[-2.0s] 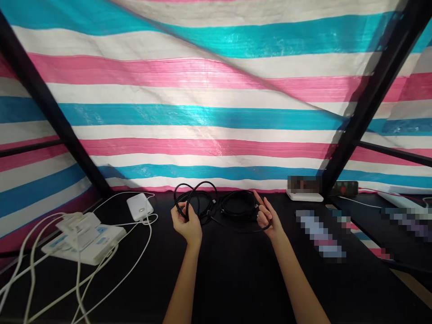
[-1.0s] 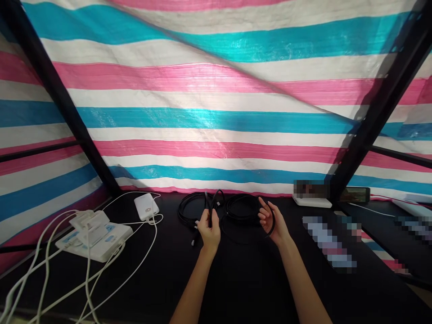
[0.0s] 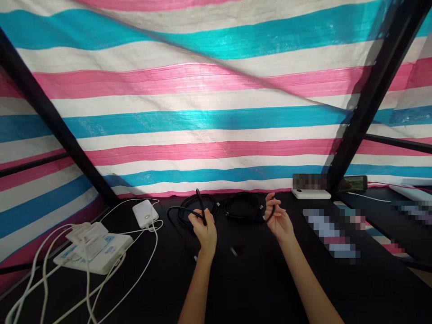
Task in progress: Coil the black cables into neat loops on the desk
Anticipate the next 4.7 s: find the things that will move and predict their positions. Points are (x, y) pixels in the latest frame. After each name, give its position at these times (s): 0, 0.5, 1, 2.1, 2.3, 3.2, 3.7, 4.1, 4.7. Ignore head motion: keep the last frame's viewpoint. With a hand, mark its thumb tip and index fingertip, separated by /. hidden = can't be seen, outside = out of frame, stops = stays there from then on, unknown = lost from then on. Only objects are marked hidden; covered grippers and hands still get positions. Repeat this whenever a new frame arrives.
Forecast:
black cable: (213, 216) (230, 210) (235, 213) (244, 224) (248, 224) (215, 251) outside outside (217, 253)
left hand: (207, 209)/(203, 214) (213, 211)/(216, 209) (212, 213)/(215, 210) (245, 236)/(242, 243) (240, 229)/(241, 241) (144, 264)/(171, 238) outside/(272, 311) (255, 317)/(261, 286) (235, 256)/(236, 242)
right hand: (269, 202)/(273, 192) (272, 202)/(267, 196) (263, 240)/(250, 249) (251, 262)/(254, 266) (255, 259)/(257, 264) (329, 266)/(304, 247) outside outside (295, 284)/(276, 278)

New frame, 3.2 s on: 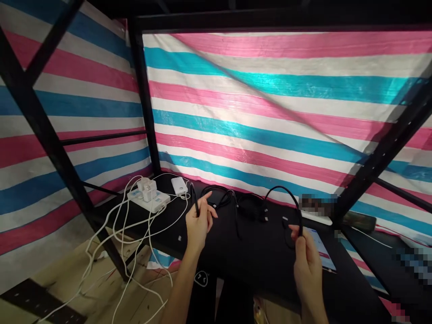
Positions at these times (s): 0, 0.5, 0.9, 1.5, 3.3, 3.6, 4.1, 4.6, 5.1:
black cable: (236, 209) (255, 242) (247, 235) (238, 208) (230, 218) (219, 206) (205, 205) (209, 208) (237, 210)
left hand: (206, 198)/(213, 196) (255, 239)/(260, 243) (255, 224)/(258, 228) (247, 213)/(248, 209) (223, 219)/(224, 233) (224, 203)/(231, 208) (193, 202)/(194, 204) (199, 207)/(204, 202) (230, 206)/(230, 207)
right hand: (298, 236)/(288, 228) (293, 267)/(277, 263) (265, 266)/(249, 273) (276, 243)/(266, 237) (243, 208)/(239, 229) (232, 201)/(227, 225) (213, 202)/(220, 205) (211, 208)/(212, 200) (243, 208)/(245, 202)

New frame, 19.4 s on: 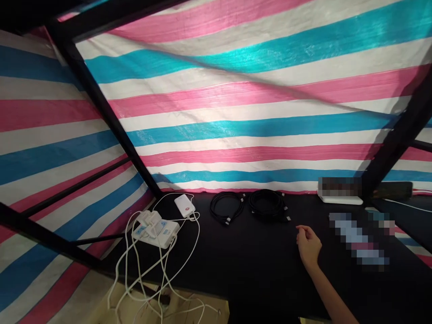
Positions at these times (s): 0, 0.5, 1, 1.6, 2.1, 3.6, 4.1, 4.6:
black cable: (226, 206) (226, 206) (227, 207) (229, 247) (232, 248) (233, 242) stops
right hand: (300, 230)/(297, 230) (302, 251)/(298, 251) (300, 248)/(296, 249) (304, 253)/(300, 251) (307, 262)/(301, 259) (302, 259)/(295, 261) (297, 250)/(290, 252) (296, 251)/(289, 254)

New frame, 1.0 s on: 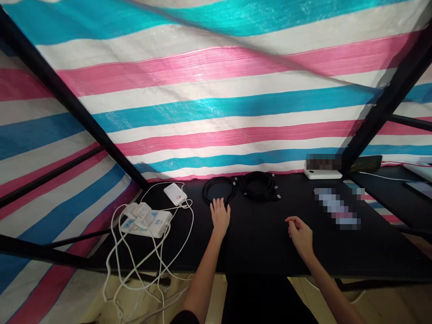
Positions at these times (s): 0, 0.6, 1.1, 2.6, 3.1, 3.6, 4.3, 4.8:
black cable: (219, 191) (224, 228) (226, 228) (227, 223) (229, 220) (229, 221) (226, 224) (225, 223)
left hand: (226, 205)/(223, 198) (240, 246)/(238, 241) (244, 241)/(239, 237) (236, 237)/(233, 237) (236, 234)/(234, 237) (235, 234)/(234, 237) (231, 239)/(230, 236) unknown
right hand: (289, 221)/(285, 222) (292, 224)/(289, 223) (295, 232)/(290, 230) (291, 230)/(285, 232) (286, 223)/(280, 225) (286, 223)/(279, 227) (279, 226)/(275, 229) (278, 221)/(274, 225)

